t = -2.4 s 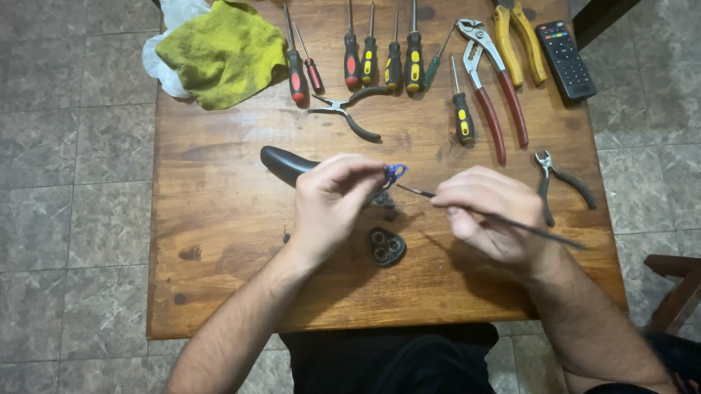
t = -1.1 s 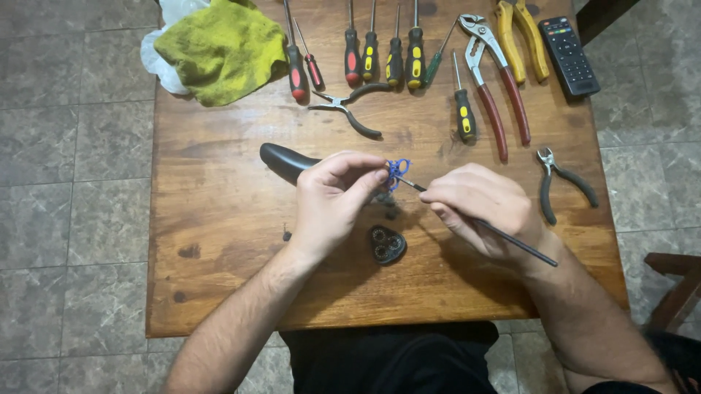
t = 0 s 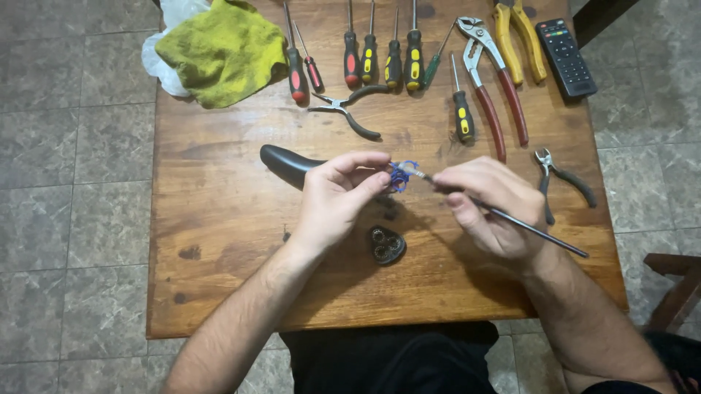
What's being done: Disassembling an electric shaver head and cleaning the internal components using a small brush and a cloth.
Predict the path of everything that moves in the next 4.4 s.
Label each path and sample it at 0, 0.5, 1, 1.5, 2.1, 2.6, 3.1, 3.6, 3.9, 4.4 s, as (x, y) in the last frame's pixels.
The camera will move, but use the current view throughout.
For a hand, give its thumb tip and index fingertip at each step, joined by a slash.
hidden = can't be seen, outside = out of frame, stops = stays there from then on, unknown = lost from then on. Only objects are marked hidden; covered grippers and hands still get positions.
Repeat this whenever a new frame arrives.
left hand: (389, 178)/(389, 158) (388, 172)/(385, 154) (385, 176)/(385, 158) (386, 174)/(395, 174) (382, 172)/(394, 174) (385, 174)/(395, 179) (379, 177)/(393, 173) (394, 184)/(381, 148) (384, 171)/(383, 149) (399, 192)/(392, 148)
right hand: (451, 196)/(436, 182) (442, 203)/(425, 200) (458, 191)/(438, 186) (446, 196)/(429, 192) (459, 191)/(442, 195) (450, 198)/(438, 205) (445, 200)/(428, 199) (451, 200)/(430, 186) (452, 204)/(429, 192) (457, 196)/(434, 185)

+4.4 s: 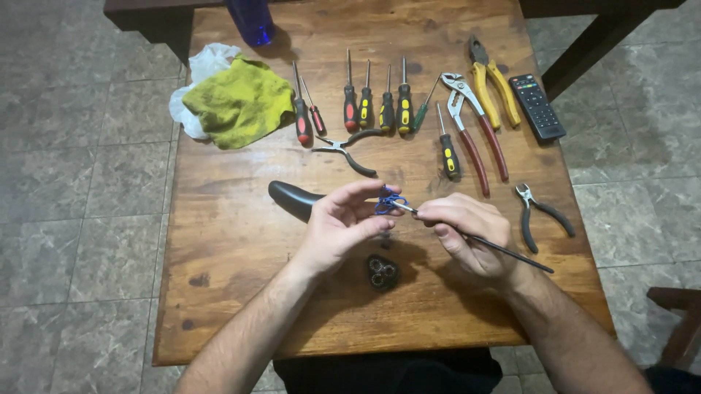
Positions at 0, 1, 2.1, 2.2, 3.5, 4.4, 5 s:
blue plastic shaver blade retainer: (389, 201) (389, 224) (391, 218) stops
thin black-handled brush: (472, 236) (482, 229) (493, 243) (485, 247) (473, 247) (482, 247) (478, 249)
left hand: (390, 223)/(383, 184) (385, 246)/(386, 198) (390, 236)/(390, 193) (392, 235)/(390, 192) (393, 237)/(393, 195) (387, 232)/(385, 189) (389, 235)/(388, 191)
right hand: (437, 225)/(418, 216) (449, 226)/(428, 227) (451, 229)/(432, 226) (444, 234)/(425, 231) stops

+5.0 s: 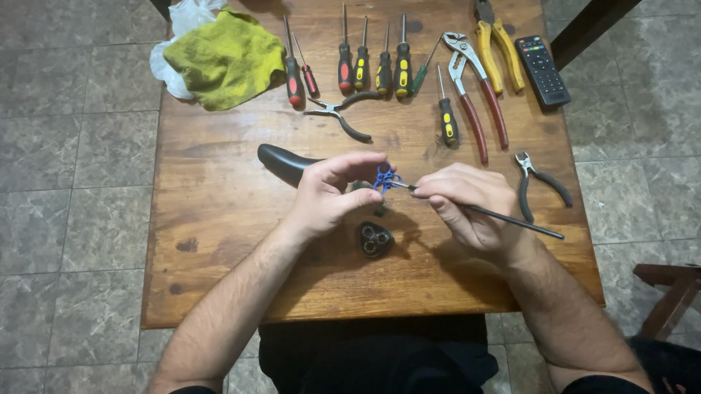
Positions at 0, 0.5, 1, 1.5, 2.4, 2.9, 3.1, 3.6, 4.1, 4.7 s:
blue plastic shaver blade retainer: (384, 180) (385, 178) (383, 181) (386, 182) (387, 179) (386, 178) (386, 178) (386, 185) (393, 193) (393, 194)
thin black-handled brush: (475, 209) (482, 205) (481, 202) (482, 208) (485, 200) (482, 207) (481, 207) (504, 200) (509, 196) (507, 193)
left hand: (384, 199)/(383, 153) (383, 198)/(383, 154) (383, 200)/(382, 154) (384, 200)/(385, 155) (385, 196)/(384, 154) (386, 194)/(384, 153) (385, 194)/(383, 153) (379, 204)/(382, 157) (392, 215)/(392, 170) (395, 217)/(392, 173)
right hand: (435, 197)/(416, 195) (438, 193)/(422, 187) (439, 191)/(420, 188) (438, 194)/(420, 194) (438, 191)/(423, 193) (433, 197)/(421, 195) (433, 196)/(421, 196) (461, 188)/(439, 187) (456, 185)/(437, 190) (455, 179)/(438, 186)

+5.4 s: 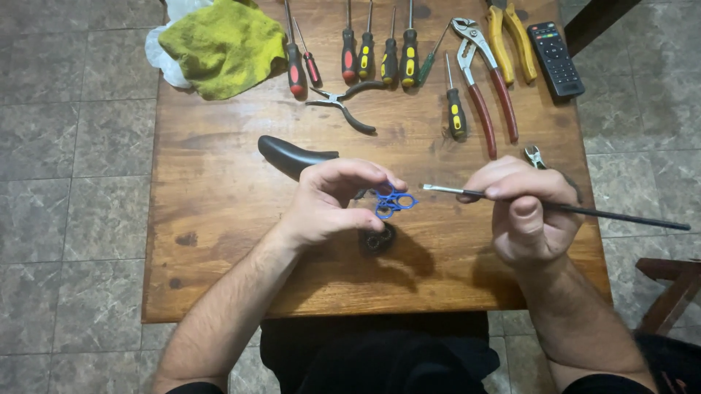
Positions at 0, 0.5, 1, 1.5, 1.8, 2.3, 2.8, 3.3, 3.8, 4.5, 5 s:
blue plastic shaver blade retainer: (392, 200) (393, 189) (394, 188) (397, 187) (395, 186) (394, 184) (396, 187) (381, 176) (376, 179) (364, 192) (356, 202)
thin black-handled brush: (556, 207) (550, 210) (542, 209) (513, 210) (505, 216) (506, 211) (501, 213) (513, 216) (439, 193) (415, 212) (415, 212)
yellow-green cloth: (223, 47) (223, 47) (223, 47) (223, 47) (223, 47) (223, 47) (223, 47) (223, 47) (223, 47) (223, 47) (215, 30)
left hand: (380, 232)/(382, 180) (387, 188)/(386, 186) (390, 189)/(389, 191) (401, 203)/(400, 182) (401, 200)/(402, 180) (398, 199)/(400, 173) (396, 204)/(398, 177) (380, 188)/(384, 161) (378, 190)/(385, 156) (370, 224)/(381, 206) (362, 209)/(371, 195)
right hand: (524, 200)/(494, 194) (514, 201)/(488, 195) (503, 197)/(477, 195) (458, 195)/(441, 196) (455, 201)/(434, 198) (457, 197)/(435, 195) (451, 198)/(430, 199) (463, 214)/(440, 214) (425, 208)/(444, 191) (223, 91)/(195, 65) (217, 45)/(190, 28)

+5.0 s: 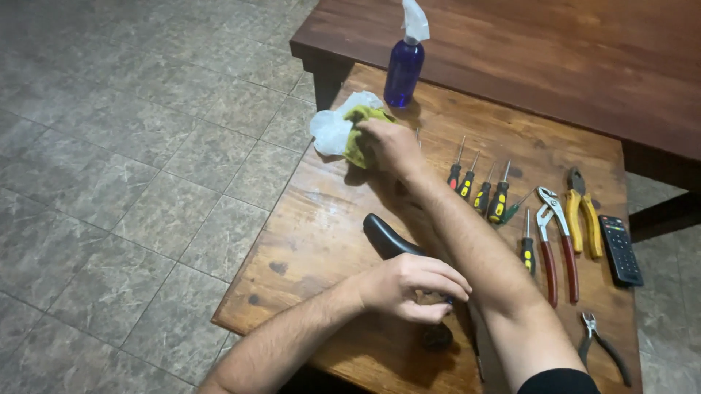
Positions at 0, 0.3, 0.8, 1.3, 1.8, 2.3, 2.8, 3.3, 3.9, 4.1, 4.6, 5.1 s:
blue plastic shaver blade retainer: (448, 300) (448, 296) (454, 253) (501, 276) (506, 278) (507, 275) hidden hidden hidden hidden hidden (486, 268)
yellow-green cloth: (364, 131) (378, 109) (540, 193) (540, 296) (504, 283) (504, 290) (503, 291) (506, 288) (509, 295) (507, 284) (511, 286) (542, 281)
left hand: (450, 308)/(464, 300) (450, 298)/(467, 292) (454, 268)/(455, 248) (496, 279)/(499, 259) (505, 285)/(512, 272) (501, 274)/(511, 263) (500, 281)/(510, 271) (498, 286)/(505, 273) (499, 285)/(508, 271) (496, 278)/(500, 263) (503, 280)/(506, 277) (479, 256)/(479, 253)
right hand: (365, 143)/(356, 127) (391, 115)/(387, 95) (525, 183)/(560, 154) (523, 282)/(548, 245) (515, 280)/(516, 263) (506, 279)/(512, 272) (501, 289)/(520, 256) (500, 295)/(520, 268) (508, 283)/(523, 270) (507, 291)/(527, 266) (509, 289)/(533, 273) (542, 280)/(581, 263)

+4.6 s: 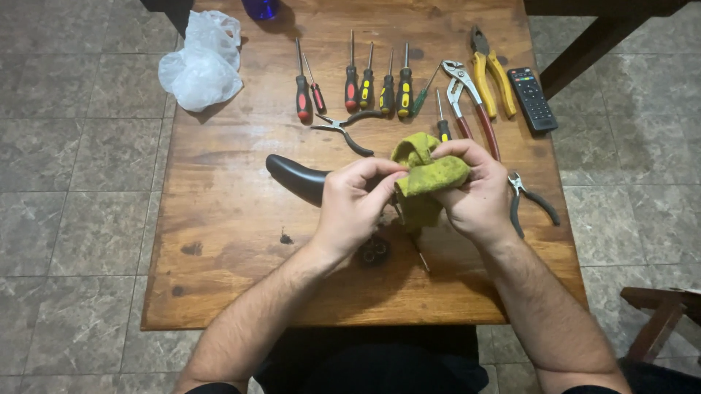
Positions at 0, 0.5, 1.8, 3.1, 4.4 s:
blue plastic shaver blade retainer: hidden (383, 166) (413, 172) (399, 182) (397, 180)
yellow-green cloth: (427, 175) (455, 158) (415, 186) (414, 191) (412, 202)
left hand: (404, 173)/(406, 168) (371, 157)/(373, 154) (392, 181)/(406, 175) (397, 181)/(401, 177) (392, 179)/(395, 177)
right hand: (421, 179)/(437, 153) (449, 157)/(481, 126) (416, 189)/(413, 161) (411, 187)/(412, 173) (405, 186)/(408, 183)

